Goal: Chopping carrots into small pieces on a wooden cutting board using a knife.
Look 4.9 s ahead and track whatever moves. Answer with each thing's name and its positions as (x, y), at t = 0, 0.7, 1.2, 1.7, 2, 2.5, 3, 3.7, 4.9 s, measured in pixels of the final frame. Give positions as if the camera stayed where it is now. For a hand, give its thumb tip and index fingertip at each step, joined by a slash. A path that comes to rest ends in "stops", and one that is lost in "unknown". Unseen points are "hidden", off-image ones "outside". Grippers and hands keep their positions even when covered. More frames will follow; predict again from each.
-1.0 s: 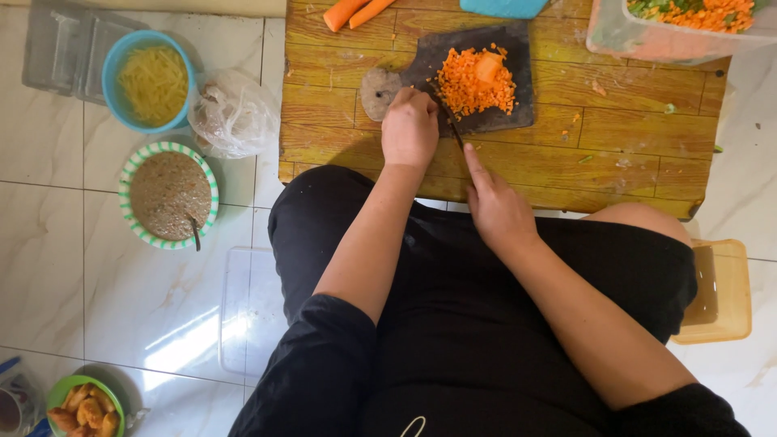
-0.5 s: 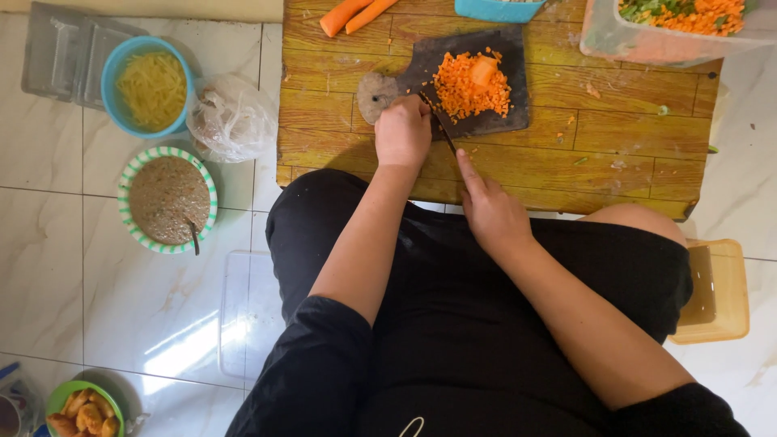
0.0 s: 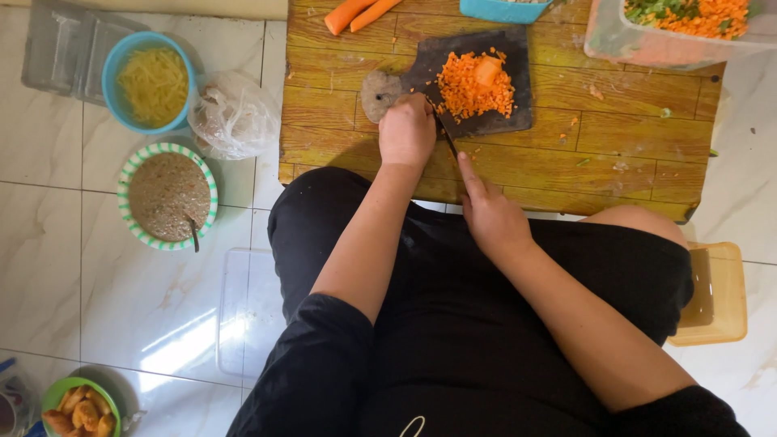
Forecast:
black-handled kitchen knife: (452, 144) (505, 119) (489, 126) (483, 121) (498, 116) (493, 116) (501, 108) (504, 105) (497, 108)
short carrot piece: (487, 70) (472, 75) (455, 90) (450, 90) (451, 87) (435, 74) (427, 87) (451, 95) (453, 94)
left hand: (428, 118)/(426, 116) (453, 104)/(454, 70) (458, 115)/(452, 74) (449, 103)/(445, 81) (447, 97)/(446, 79) (429, 82)/(429, 66) (441, 90)/(428, 60) (429, 89)/(439, 71) (450, 107)/(445, 86)
right hand: (466, 199)/(459, 154) (507, 171)/(512, 126) (498, 177)/(497, 127) (495, 176)/(492, 128) (503, 171)/(507, 125) (499, 172)/(501, 125) (504, 166)/(510, 117) stops

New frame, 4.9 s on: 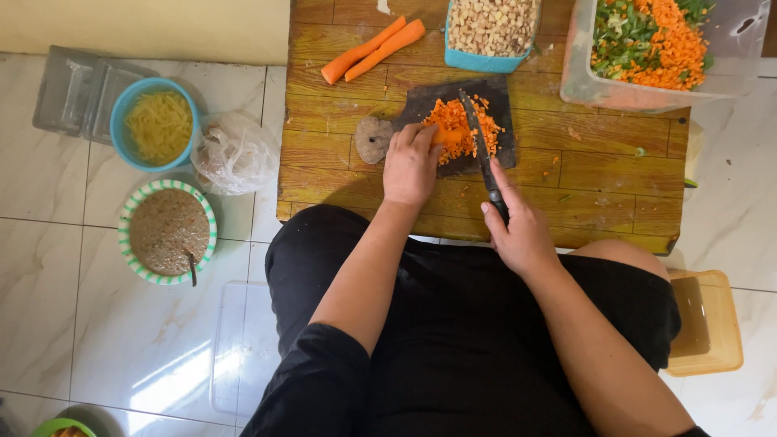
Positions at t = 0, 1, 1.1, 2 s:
black-handled kitchen knife: (482, 152) (453, 166) (460, 168) (461, 168)
short carrot piece: (442, 136) (423, 136) (426, 144) (429, 146)
left hand: (439, 148)/(434, 129) (416, 132)/(412, 130) (422, 141)/(418, 140) (429, 144)/(426, 132)
right hand: (491, 203)/(492, 160) (471, 216)/(464, 173) (474, 212)/(467, 169) (474, 210)/(468, 168)

